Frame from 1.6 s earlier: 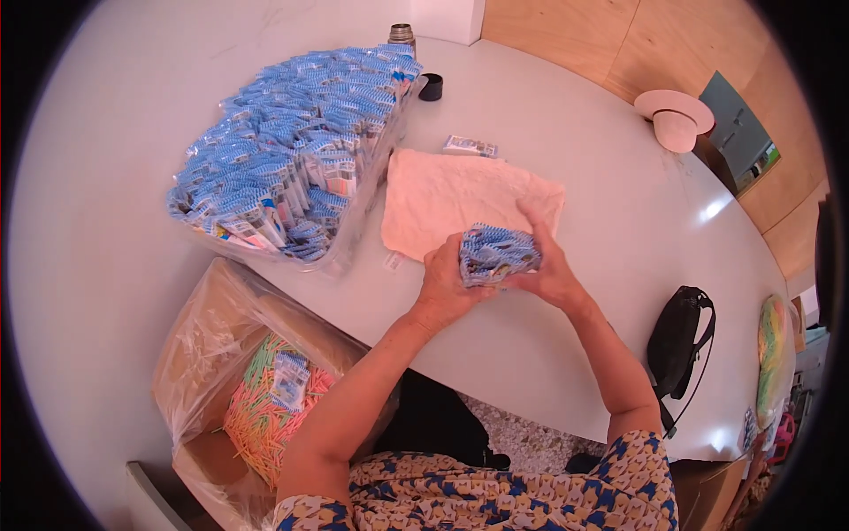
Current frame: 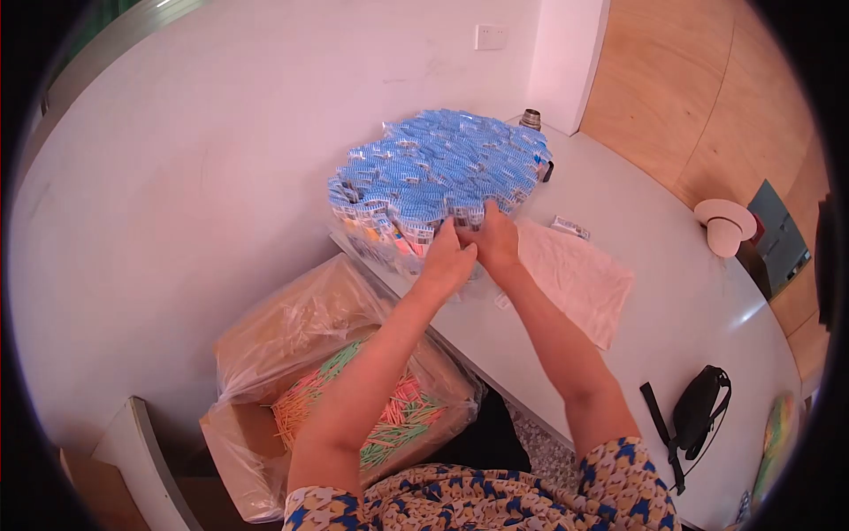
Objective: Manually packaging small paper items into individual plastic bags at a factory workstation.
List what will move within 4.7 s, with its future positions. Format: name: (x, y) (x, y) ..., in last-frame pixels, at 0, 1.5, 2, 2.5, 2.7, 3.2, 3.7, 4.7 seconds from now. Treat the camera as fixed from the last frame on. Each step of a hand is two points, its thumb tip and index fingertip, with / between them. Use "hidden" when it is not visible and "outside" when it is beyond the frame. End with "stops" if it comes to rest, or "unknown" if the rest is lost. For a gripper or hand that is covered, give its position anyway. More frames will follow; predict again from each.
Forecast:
small blue-striped plastic bag: (371, 380) (371, 380) (371, 380) (371, 380) (371, 380) (371, 380) (381, 377) (325, 398)

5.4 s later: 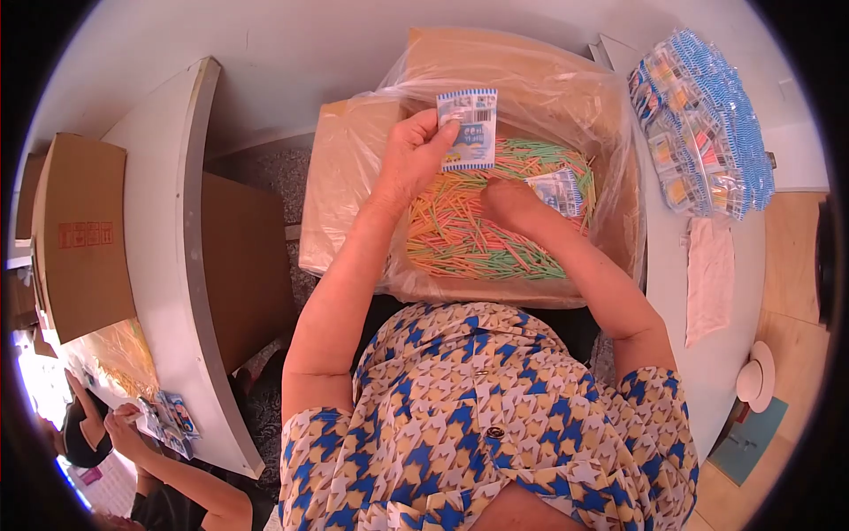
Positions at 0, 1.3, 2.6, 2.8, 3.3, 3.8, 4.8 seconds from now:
small blue-striped plastic bag: (467, 130) (458, 128) (462, 143) (455, 134) (472, 152) (529, 181) (550, 188)
bunch of colored paper sticks: hidden hidden (499, 161) (486, 153) (527, 171) (605, 178) (579, 169)
left hand: (456, 122)/(464, 121) (448, 121)/(460, 113) (456, 144)/(467, 135) (441, 129)/(451, 118) (464, 141)/(476, 136) (518, 181)/(524, 179) (537, 188)/(538, 186)
right hand: (490, 213)/(491, 208) (472, 202)/(476, 195) (489, 152)/(483, 154) (480, 127)/(474, 127) (520, 141)/(515, 166) (597, 149)/(596, 166) (552, 159)/(567, 171)

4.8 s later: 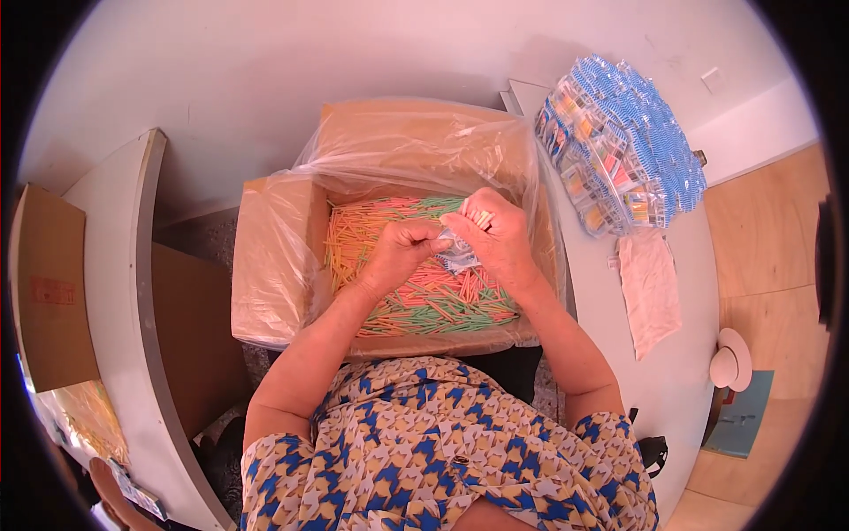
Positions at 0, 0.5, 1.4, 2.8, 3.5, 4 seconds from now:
small blue-striped plastic bag: (454, 243) (465, 236) (654, 295) stops
small blue-striped plastic bag: hidden hidden (474, 243) (374, 162) (351, 161) (345, 163)
left hand: (447, 244)/(449, 241) (448, 239)/(456, 237) (459, 248)/(457, 227) (372, 177)/(383, 175) (342, 171)/(347, 163) (337, 173)/(343, 159)
right hand: (453, 216)/(469, 224) (472, 225)/(469, 196) (670, 280)/(682, 270) (418, 214)/(419, 209) (381, 220)/(377, 208) (393, 220)/(390, 227)

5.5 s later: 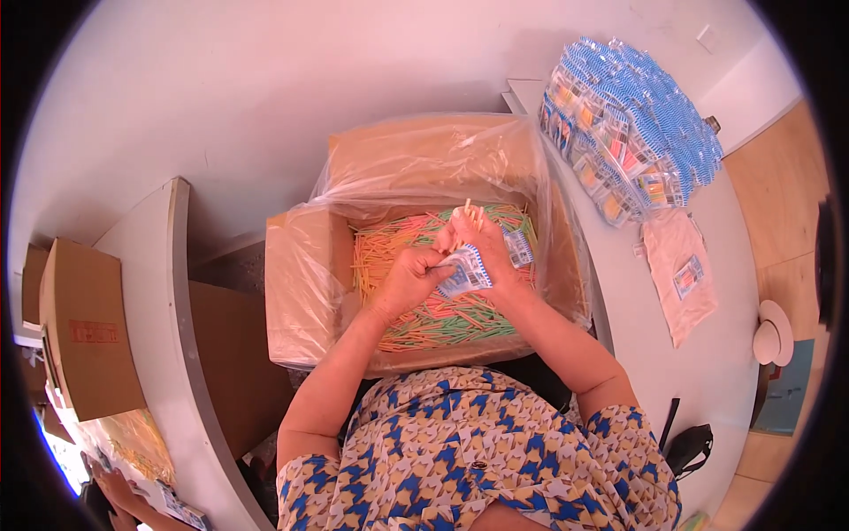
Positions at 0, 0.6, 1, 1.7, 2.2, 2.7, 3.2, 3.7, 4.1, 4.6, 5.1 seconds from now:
small blue-striped plastic bag: (463, 271) (461, 254) (456, 252) (456, 244) (458, 263) (463, 253) (466, 261) (462, 254) (461, 258) (463, 264) (473, 260)
bunch of colored paper sticks: (471, 218) (515, 172) (508, 174) (490, 229) (496, 240) (513, 243) (506, 256) (531, 196) (505, 248) (502, 249) (544, 208)
left hand: (452, 275)/(457, 269) (452, 259)/(459, 255) (442, 249)/(451, 247) (444, 246)/(455, 236) (448, 252)/(457, 254) (453, 256)/(462, 258) (456, 267)/(461, 259) (449, 253)/(453, 251) (453, 257)/(462, 256) (453, 266)/(459, 261) (456, 271)/(461, 260)
right hand: (463, 205)/(455, 227) (523, 143)/(511, 177) (518, 156)/(505, 184) (473, 238)/(481, 238) (476, 246)/(490, 254) (484, 251)/(495, 255) (482, 261)/(483, 259) (510, 190)/(498, 210) (479, 251)/(482, 248) (481, 260)/(483, 255) (518, 205)/(509, 227)

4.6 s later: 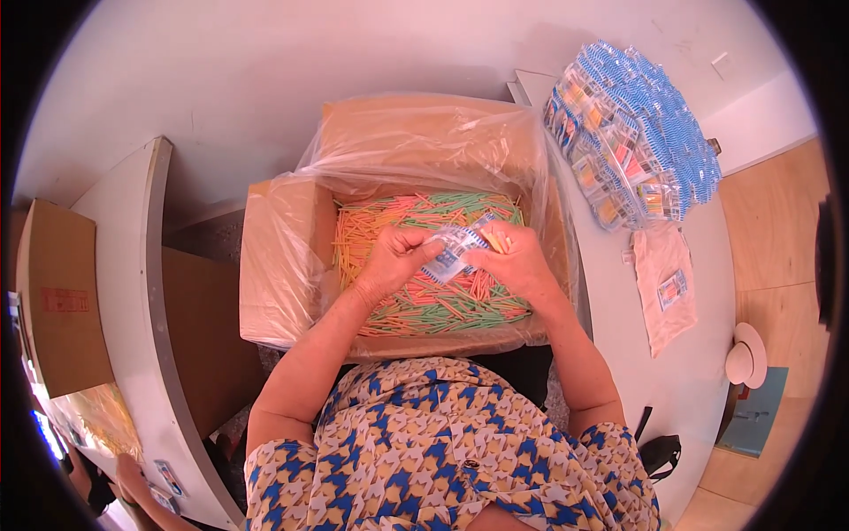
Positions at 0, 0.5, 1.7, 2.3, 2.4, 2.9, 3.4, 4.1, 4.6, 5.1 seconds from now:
small blue-striped plastic bag: (452, 252) (463, 248) (461, 239) (457, 238) (459, 239) (448, 238) (452, 240) (676, 300) (673, 291) (673, 291)
bunch of colored paper sticks: (495, 240) (547, 204) (495, 222) (472, 229) (472, 223) (462, 237) (454, 249) hidden hidden hidden
left hand: (442, 253)/(449, 248) (445, 259)/(451, 248) (446, 252)/(451, 242) (445, 247)/(452, 237) (444, 248)/(453, 238) (441, 243)/(453, 241) (447, 262)/(456, 254) (459, 243)/(459, 233) (485, 239)/(480, 228) (488, 224)/(491, 217)
right hand: (472, 250)/(474, 244) (520, 198)/(508, 219) (485, 189)/(466, 217) (479, 194)/(444, 201) (485, 195)/(447, 198) (473, 213)/(456, 204) (479, 222)/(477, 203) (677, 289)/(684, 288) (649, 285)/(659, 277) (516, 235)/(527, 207)

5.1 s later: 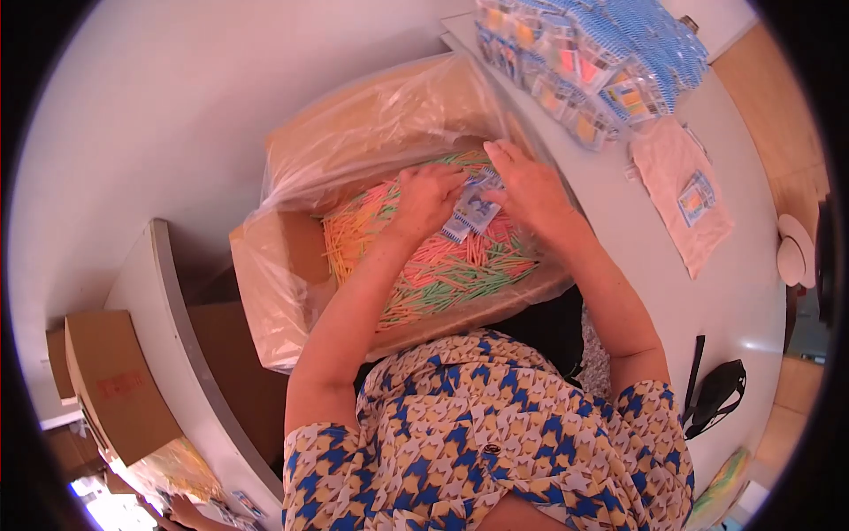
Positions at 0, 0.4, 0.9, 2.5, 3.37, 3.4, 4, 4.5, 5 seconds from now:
small blue-striped plastic bag: (478, 202) (354, 180) (315, 183) (342, 191) (421, 190) (423, 191) (415, 185) (417, 184) (440, 189)
bunch of colored paper sticks: hidden hidden hidden (426, 189) (469, 153) (465, 151) (435, 145) (426, 146) hidden
left hand: (461, 186)/(463, 177) (341, 182)/(347, 188) (306, 192)/(311, 187) (330, 192)/(339, 189) (413, 199)/(415, 193) (415, 200)/(417, 193) (415, 197)/(418, 187) (417, 194)/(421, 186) (427, 198)/(437, 191)
right hand: (491, 187)/(493, 155) (398, 205)/(404, 203) (377, 208)/(371, 199) (409, 173)/(423, 197) (440, 142)/(454, 161) (437, 140)/(450, 160) (405, 148)/(424, 165) (402, 143)/(405, 152) (439, 190)/(431, 162)

